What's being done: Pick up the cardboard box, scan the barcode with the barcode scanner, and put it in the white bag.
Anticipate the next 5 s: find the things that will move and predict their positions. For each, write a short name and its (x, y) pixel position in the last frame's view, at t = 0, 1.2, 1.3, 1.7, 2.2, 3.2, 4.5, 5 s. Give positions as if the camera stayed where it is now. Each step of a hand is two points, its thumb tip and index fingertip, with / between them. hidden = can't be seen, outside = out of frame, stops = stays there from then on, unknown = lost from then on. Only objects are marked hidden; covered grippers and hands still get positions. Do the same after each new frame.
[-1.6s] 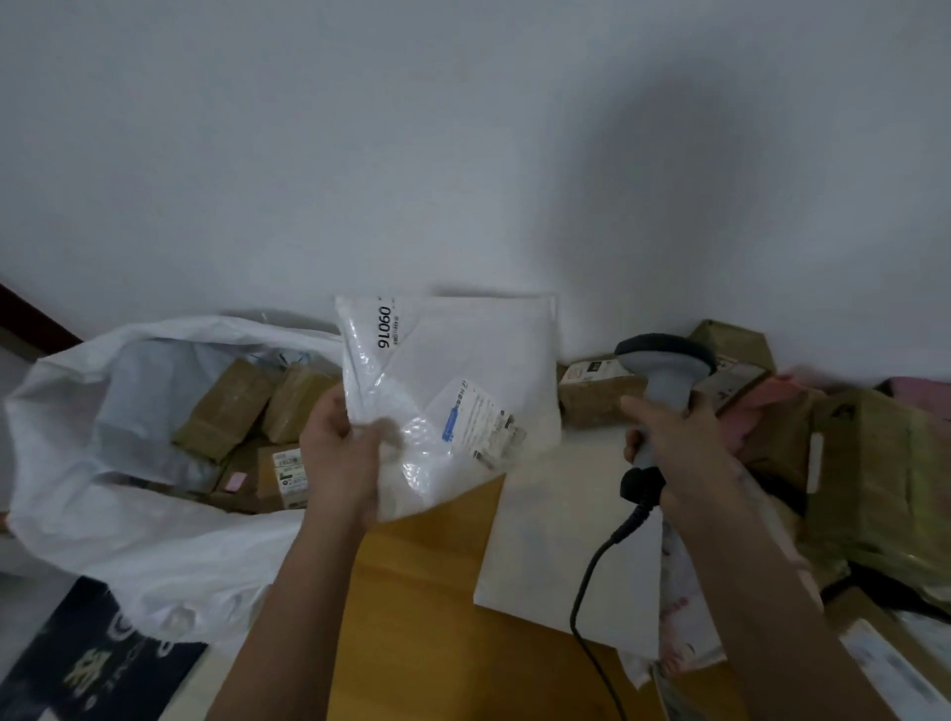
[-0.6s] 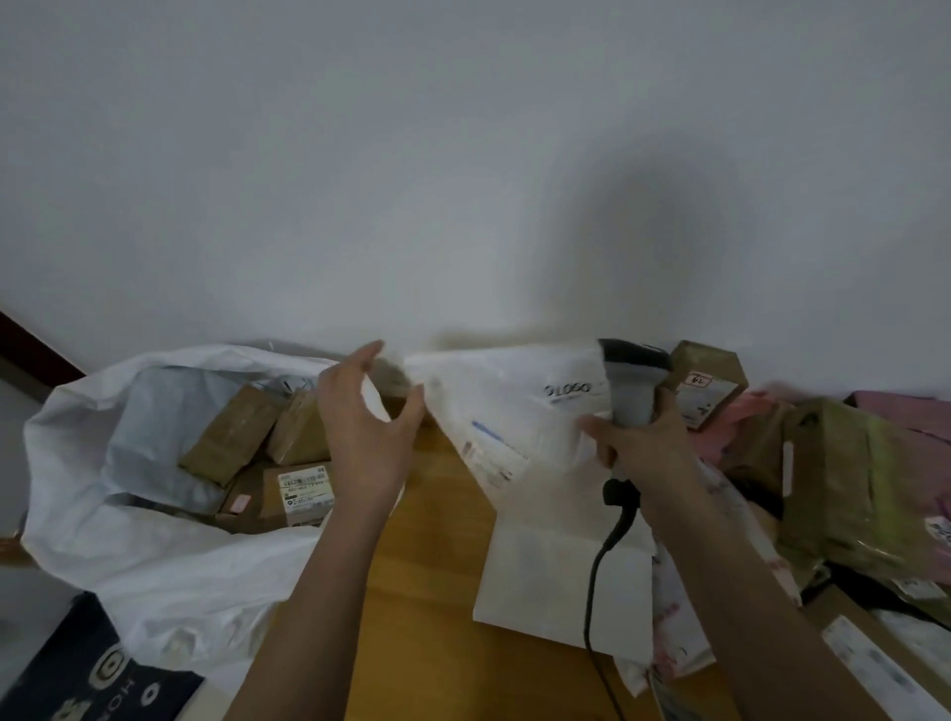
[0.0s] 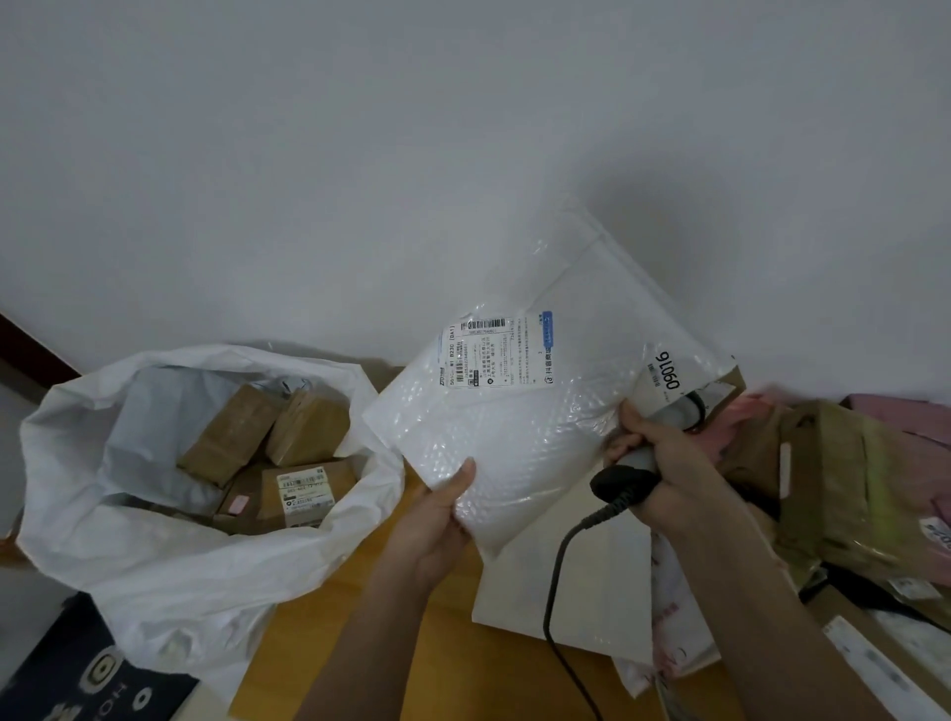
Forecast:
gray barcode scanner: (661, 439) (623, 407) (626, 408) (594, 388) (599, 377) (583, 380) (458, 418) (458, 444)
white bubble mailer marked 09016: (542, 379) (475, 420) (465, 434) (439, 451) (423, 455) (414, 459) (189, 453) (192, 459)
left hand: (479, 466)/(477, 453) (469, 504)/(463, 478) (458, 496)/(454, 474) (432, 491)/(424, 480) (433, 494)/(419, 481) (427, 495)/(417, 484) (252, 498)/(237, 485) (234, 541)/(232, 514)
right hand: (613, 405)/(624, 420) (577, 410)/(594, 406) (589, 400)/(606, 404) (591, 364)/(576, 390) (602, 337)/(575, 367) (584, 340)/(564, 372) (423, 429)/(435, 413) (419, 461)/(435, 452)

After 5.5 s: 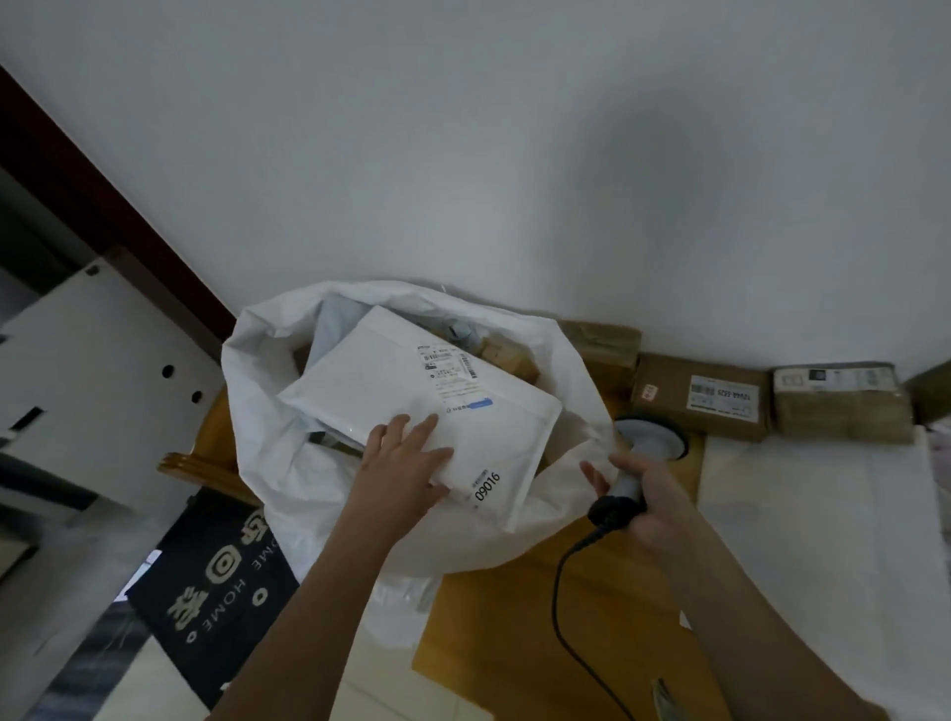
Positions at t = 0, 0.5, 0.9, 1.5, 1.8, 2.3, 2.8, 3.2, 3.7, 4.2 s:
gray barcode scanner: (635, 464) (610, 424) (572, 389) (546, 270) (541, 271) (561, 279) (569, 279) (566, 183) (621, 279) (692, 352)
white bubble mailer marked 09016: (426, 410) (393, 370) (309, 324) (309, 324) (309, 324) (309, 324) (309, 324) (309, 324) (309, 324) (379, 346)
large white woven bag: (401, 461) (386, 453) (386, 459) (368, 434) (362, 432) (379, 428) (395, 425) (388, 403) (403, 430) (401, 425)
left hand: (444, 498)/(447, 459) (432, 435)/(441, 415) (269, 392)/(254, 373) (178, 353)/(190, 364) (154, 346)/(167, 357) (212, 327)/(207, 344) (245, 325)/(214, 288) (205, 282)/(191, 244) (232, 323)/(220, 303) (465, 353)/(472, 330)
right hand: (599, 457)/(608, 453) (567, 438)/(584, 428) (528, 390)/(543, 405) (505, 288)/(513, 292) (496, 282)/(505, 288) (520, 295)/(525, 302) (524, 280)/(546, 299) (526, 215)/(528, 214) (589, 298)/(591, 302) (661, 342)/(668, 355)

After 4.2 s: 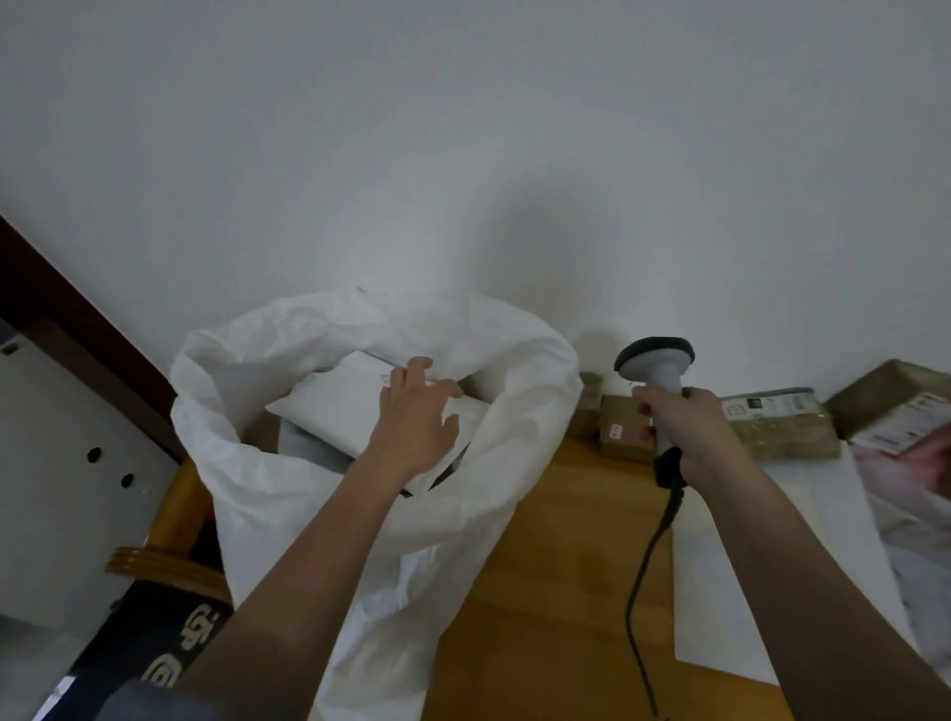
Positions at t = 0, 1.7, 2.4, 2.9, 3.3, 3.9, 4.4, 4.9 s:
gray barcode scanner: (663, 394) outside outside (934, 489) (876, 489) (865, 497) (918, 500) outside
white bubble mailer marked 09016: (377, 412) (402, 413) stops
cream bubble mailer marked 7021: (773, 572) (808, 536) (805, 435) (685, 548) (672, 554) (672, 553) (718, 534) (756, 558)
small taped box with black-white label: (780, 424) (791, 422) (814, 414) (835, 406) stops
left hand: (456, 410)/(459, 388) (788, 614)/(793, 581) (656, 454)/(654, 438) (616, 614)/(597, 603) (621, 603)/(564, 621) (602, 544)/(567, 524) (630, 507)/(638, 508) (735, 610)/(721, 616)
right hand: (635, 387)/(643, 398) outside outside (905, 469)/(903, 475) (851, 464)/(836, 477) (844, 476)/(835, 489) (900, 481)/(880, 481) outside

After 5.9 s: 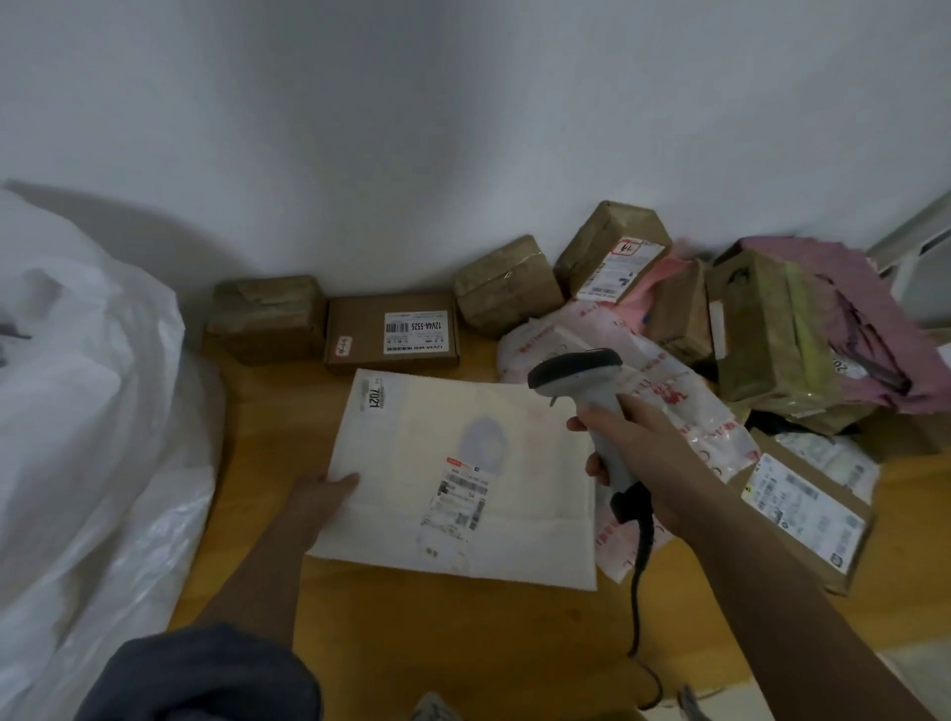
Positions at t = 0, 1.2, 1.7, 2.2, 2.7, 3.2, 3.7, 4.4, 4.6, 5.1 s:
gray barcode scanner: (597, 416) (597, 386) (625, 376) (622, 368) (719, 309) (742, 297) (610, 237) outside (43, 330) (424, 271)
cream bubble mailer marked 7021: (464, 476) (409, 421) (405, 419) (397, 419) (424, 372) (401, 299) (279, 180) outside outside outside
large white woven bag: (86, 461) (86, 461) (86, 461) (86, 461) (86, 461) (86, 461) (86, 461) (6, 526) (50, 511) (32, 472)
left hand: (359, 474)/(340, 475) (373, 521)/(359, 496) (372, 522)/(357, 495) (366, 526)/(357, 501) (334, 478)/(342, 451) (225, 449)/(218, 385) outside outside outside (3, 409)/outside
right hand: (576, 403)/(573, 395) (576, 356)/(570, 385) (606, 344)/(603, 368) (596, 338)/(605, 365) (667, 307)/(680, 311) (672, 309)/(677, 322) (501, 264)/(528, 274) outside outside/(10, 338) (348, 284)/(379, 277)

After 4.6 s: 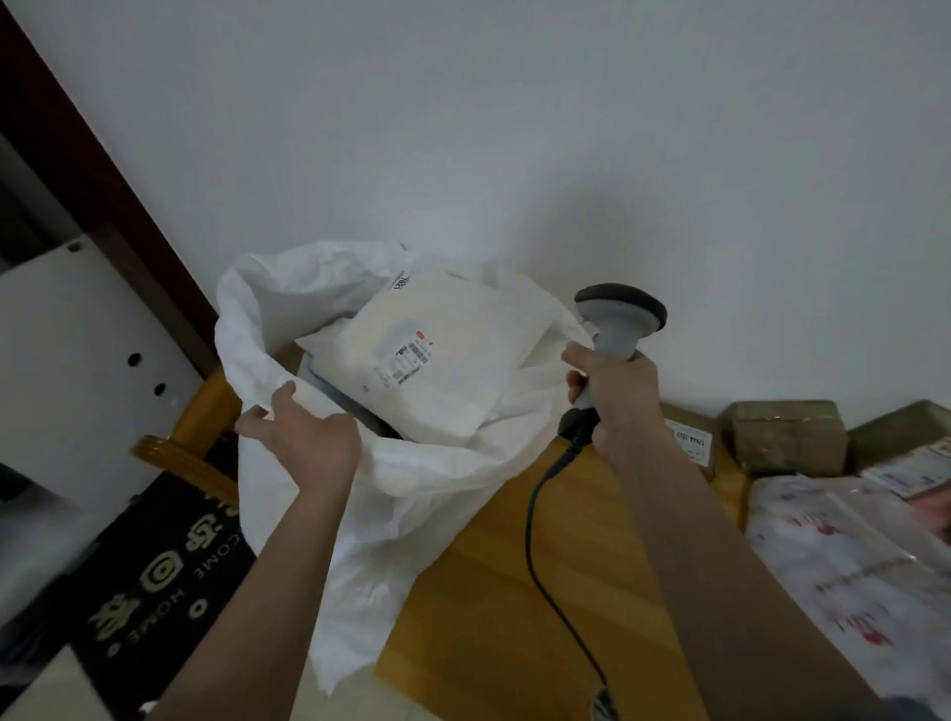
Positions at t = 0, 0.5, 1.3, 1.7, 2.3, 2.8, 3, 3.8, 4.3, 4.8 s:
gray barcode scanner: (611, 346) (833, 392) (858, 420) (826, 420) (847, 427) (884, 438) (925, 447) outside outside outside
large white woven bag: (379, 446) (367, 418) stops
flat cardboard box with red stickers: (687, 442) (687, 442) (674, 422) (661, 442) (671, 461) (750, 425) (777, 423) (760, 388) (763, 385) (706, 385)
left hand: (334, 417)/(288, 383) (558, 374)/(555, 343) (659, 455)/(665, 418) (664, 473)/(654, 436) (658, 494)/(647, 416) (721, 483)/(720, 379) (748, 488)/(741, 374) (745, 428)/(740, 381) (767, 420)/(738, 385) (700, 418)/(682, 416)
right hand: (565, 346)/(581, 344) (780, 382)/(784, 385) (828, 408)/(831, 410) (796, 418)/(800, 417) (815, 425)/(822, 422) (836, 420)/(855, 424) (874, 431)/(883, 435) outside outside outside

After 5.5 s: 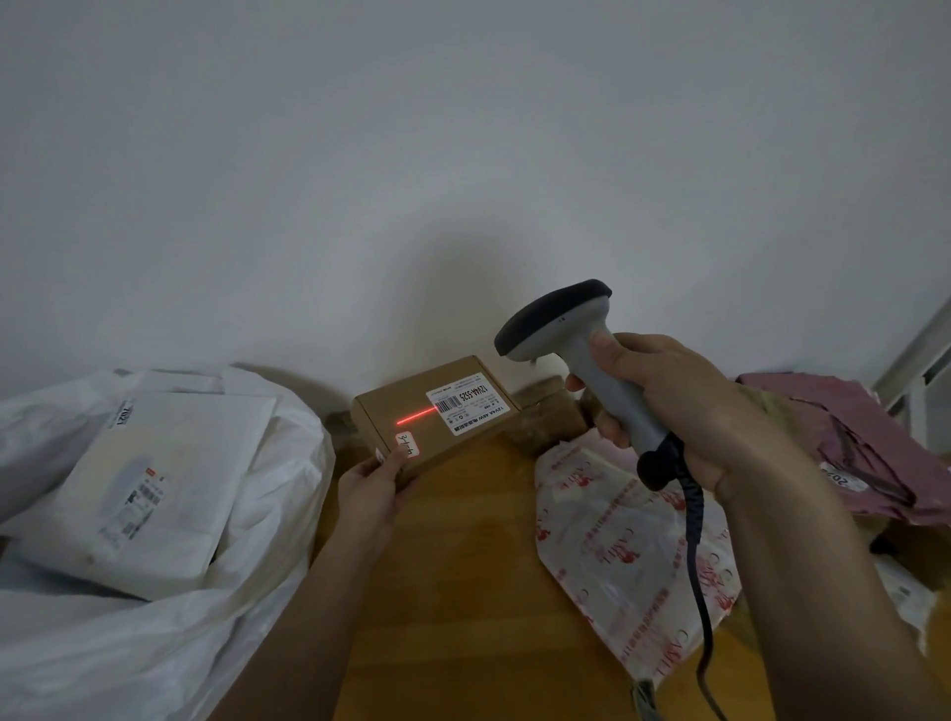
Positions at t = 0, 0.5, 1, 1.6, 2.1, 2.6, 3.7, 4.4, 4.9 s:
gray barcode scanner: (588, 364) (501, 365) (436, 385) (518, 380) (496, 381) (501, 390) (552, 391) (548, 390) (506, 355)
flat cardboard box with red stickers: (435, 413) (366, 394) (185, 470) (166, 504) stops
small taped box with yellow-white label: (361, 432) (361, 432) (361, 432) (361, 432) (361, 432) (393, 419) (472, 420) (484, 434) (393, 420)
left hand: (405, 452)/(398, 454) (315, 442)/(324, 448) (213, 448)/(255, 451) (428, 461)/(428, 460) (425, 446)/(391, 429) (436, 460)/(422, 438) (456, 427)/(435, 444) (456, 476)/(447, 466) (393, 449)/(357, 453)
right hand: (584, 329)/(568, 360) (471, 335)/(469, 351) (406, 371)/(410, 375) (490, 370)/(492, 375) (476, 375)/(478, 378) (483, 382)/(484, 387) (530, 378)/(546, 381) (511, 387)/(524, 379) (498, 323)/(485, 348)

